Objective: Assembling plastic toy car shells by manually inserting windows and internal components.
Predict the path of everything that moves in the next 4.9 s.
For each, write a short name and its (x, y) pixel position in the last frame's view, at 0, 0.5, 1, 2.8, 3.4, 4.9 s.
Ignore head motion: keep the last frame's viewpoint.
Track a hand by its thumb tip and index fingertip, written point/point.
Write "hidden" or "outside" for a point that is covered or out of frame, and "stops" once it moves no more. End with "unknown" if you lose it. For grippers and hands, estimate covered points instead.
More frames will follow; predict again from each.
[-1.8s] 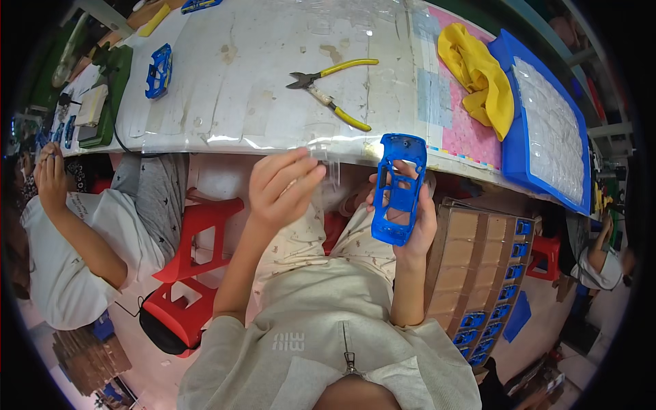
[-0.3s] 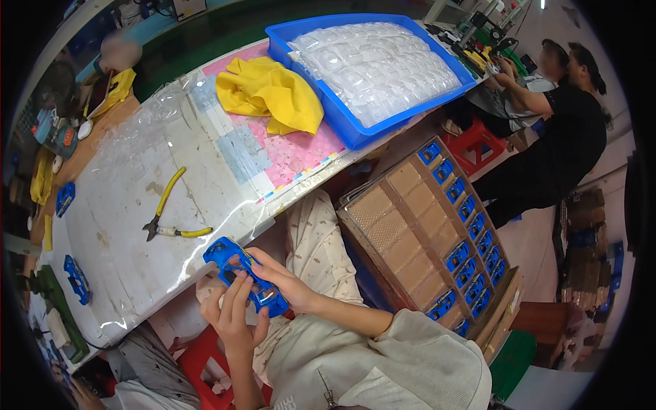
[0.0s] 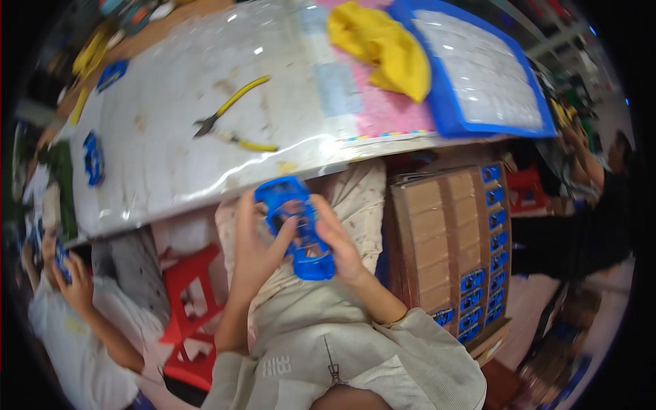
blue toy car shell: (296, 228) (316, 224) (311, 214) (297, 210) (294, 197) (312, 212)
clear plastic window insert: (298, 229) (317, 225) (312, 217) (299, 212) (296, 199) (312, 225)
left hand: (290, 222)/(266, 192) (302, 214)/(300, 205) (299, 206)/(283, 204) (171, 180)/(149, 170) (169, 182)/(154, 176) (306, 268)/(306, 263)
right hand: (322, 221)/(292, 201) (338, 216)/(318, 191) (338, 202)/(315, 183) (318, 191)/(288, 189) (313, 179)/(285, 178) (338, 196)/(307, 188)

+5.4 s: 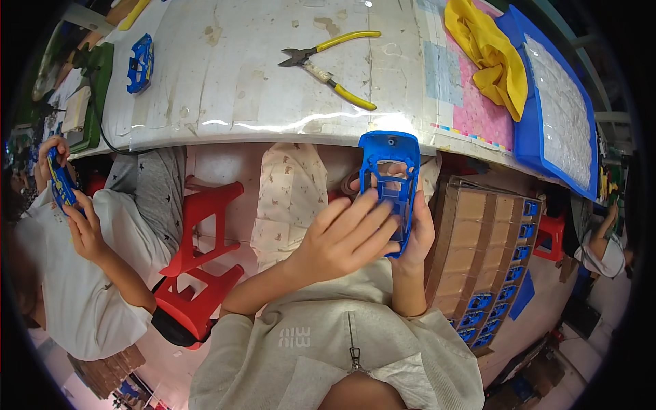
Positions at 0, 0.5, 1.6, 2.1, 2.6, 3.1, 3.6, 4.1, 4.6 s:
blue toy car shell: (388, 191) (369, 193) (366, 189) (356, 181) (357, 163) (217, 93) (194, 54) (169, 66) (169, 66)
clear plastic window insert: (391, 197) (373, 198) (367, 194) (357, 185) (357, 169) (217, 99) (194, 57) (169, 67) (169, 67)
left hand: (388, 240)/(388, 217) (366, 177)/(357, 166) (360, 177)/(353, 163) (350, 165)/(344, 155) (381, 182)/(334, 136) (248, 106)/(215, 70) (207, 69)/(176, 50) (269, 77)/(265, 51) (329, 86)/(336, 68)
right hand: (424, 190)/(394, 164) (399, 199)/(380, 167) (374, 178)/(376, 183) (366, 191)/(364, 180) (353, 196)/(364, 162) (376, 185)/(378, 159) (374, 184)/(372, 166) (414, 187)/(416, 177) (489, 277)/(488, 287)

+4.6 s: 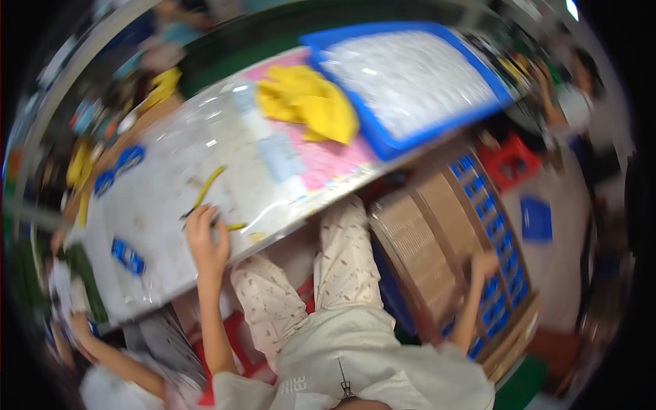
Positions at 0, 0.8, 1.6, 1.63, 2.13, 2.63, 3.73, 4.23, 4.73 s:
blue toy car shell: hidden (419, 208) (299, 199) (302, 199) (341, 197) (337, 203) (293, 221) stops
clear plastic window insert: hidden hidden (253, 256) (266, 260) (279, 259) (294, 264) (293, 229) (293, 227) (296, 224)
left hand: (223, 219)/(218, 206) (189, 161)/(184, 154) (245, 265)/(243, 251) (258, 272)/(259, 258) (276, 291)/(279, 277) (296, 296)/(299, 279) (308, 256)/(303, 239) (306, 256)/(301, 235) (309, 241)/(295, 225)
right hand: (482, 248)/(488, 256) (423, 205)/(440, 178) (300, 229)/(320, 211) (303, 229)/(323, 212) (379, 213)/(337, 199) (371, 226)/(328, 209) (301, 249)/(313, 219) (300, 249)/(314, 220) (304, 245)/(315, 218)

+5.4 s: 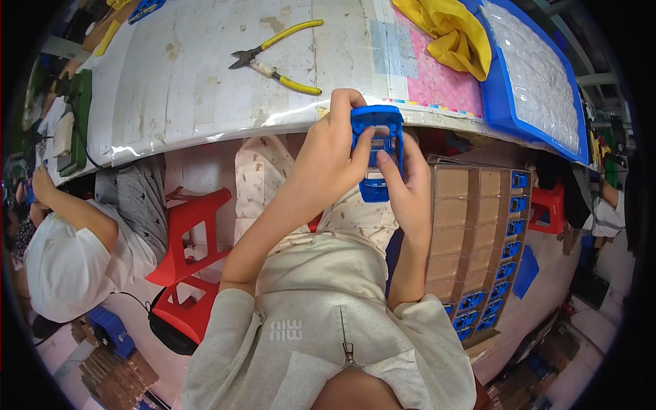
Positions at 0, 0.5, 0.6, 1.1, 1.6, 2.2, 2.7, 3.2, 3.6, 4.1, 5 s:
blue toy car shell: (377, 152) (367, 166) (366, 166) (367, 168) (367, 167) (353, 156) (353, 154) (359, 155) (356, 156) (354, 156) (346, 156)
clear plastic window insert: (377, 155) (368, 165) (367, 164) (367, 167) (367, 167) (357, 157) (355, 156) (358, 157) (356, 157) (354, 157) (348, 156)
left hand: (367, 132)/(358, 105) (358, 147)/(352, 123) (357, 147)/(351, 120) (360, 155)/(346, 129) (357, 153)/(347, 132) (348, 149)/(339, 123) (360, 167)/(357, 146) (354, 178)/(355, 146) (360, 165)/(359, 147) (358, 169)/(357, 151) (354, 164)/(356, 152)
right hand: (384, 151)/(396, 124) (373, 156)/(366, 148) (376, 154)/(369, 146) (375, 156)/(370, 150) (372, 156)/(368, 149) (364, 167)/(360, 153) (364, 166)/(360, 155) stops

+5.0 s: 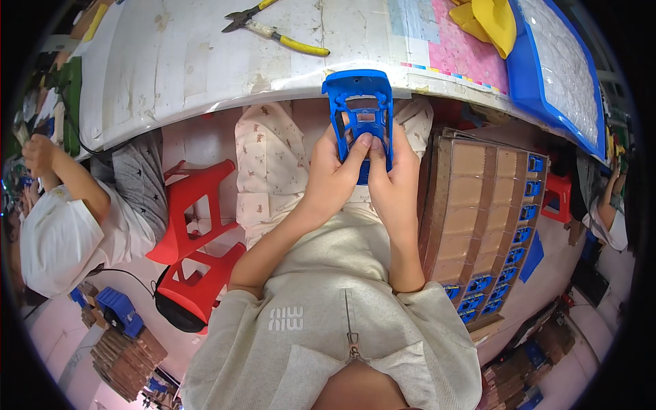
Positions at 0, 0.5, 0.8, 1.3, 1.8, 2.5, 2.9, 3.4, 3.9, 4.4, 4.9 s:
blue toy car shell: (361, 125) (331, 121) (134, 74) (87, 90) (87, 90) hidden hidden hidden hidden hidden hidden
clear plastic window insert: (363, 126) (327, 124) (134, 74) (91, 90) (91, 90) hidden hidden hidden hidden hidden hidden
blue toy car shell: hidden hidden hidden hidden (542, 197) (385, 34) (377, 39) (374, 43) (415, 77) (377, 40) (378, 43)
clear plastic window insert: hidden hidden hidden hidden outside (182, 38) (190, 63) (237, 68) (251, 81) (259, 85) (355, 79)
yellow cloth: (484, 20) (484, 20) (484, 20) (484, 20) (484, 20) (484, 20) (484, 20) (484, 20) (484, 20) (484, 20) outside
left hand: (368, 135)/(371, 121) (340, 145)/(303, 97) (153, 76)/(133, 78) (139, 50)/(124, 41) outside (187, 30)/(186, 21) (195, 88)/(195, 72) (240, 111)/(243, 95) (214, 104)/(218, 84) (273, 100)/(257, 81) (354, 89)/(344, 88)
right hand: (376, 139)/(371, 128) (323, 169)/(355, 118) (496, 186)/(507, 180) (523, 189)/(531, 191) (542, 195)/(556, 205) (382, 37)/(426, 46) (380, 60)/(436, 14) (382, 63)/(400, 28) (444, 92)/(421, 63) (380, 59)/(417, 31) (457, 42)/(463, 37)

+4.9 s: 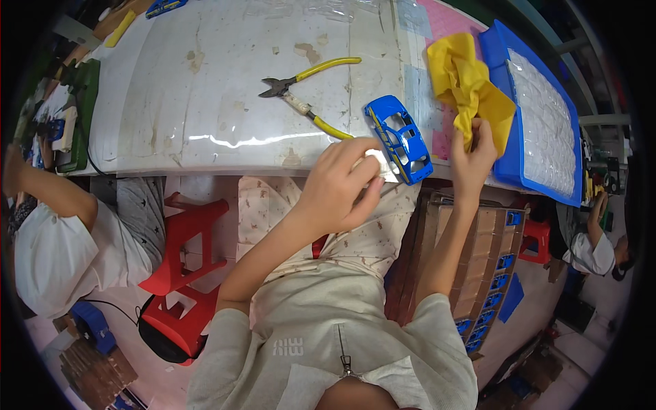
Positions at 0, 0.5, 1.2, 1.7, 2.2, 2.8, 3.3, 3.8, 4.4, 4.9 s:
blue toy car shell: (399, 139) (396, 138) (398, 136) (395, 132) (393, 132) (396, 132) (393, 126) (402, 135) (409, 135) (405, 80)
yellow cloth: (469, 90) (450, 115) (454, 101) (444, 105) (438, 105) (437, 106) (439, 102) (464, 98) (463, 116) (463, 116)
left hand: (374, 178)/(366, 176) (383, 162)/(381, 160) (384, 171)/(382, 165) (388, 175)/(377, 177) (388, 175)/(374, 179) (392, 174)/(378, 178) (392, 167)/(378, 171) (394, 178)/(390, 167) (332, 245)/(327, 245) (279, 241)/(275, 237)
right hand: (457, 129)/(463, 124) (410, 151)/(411, 141) (446, 140)/(457, 145) (437, 166)/(457, 158) (410, 178)/(419, 173) (412, 168)/(417, 157) (413, 156)/(416, 143) (460, 85)/(475, 81) (402, 154)/(435, 132) (395, 113)/(430, 75)

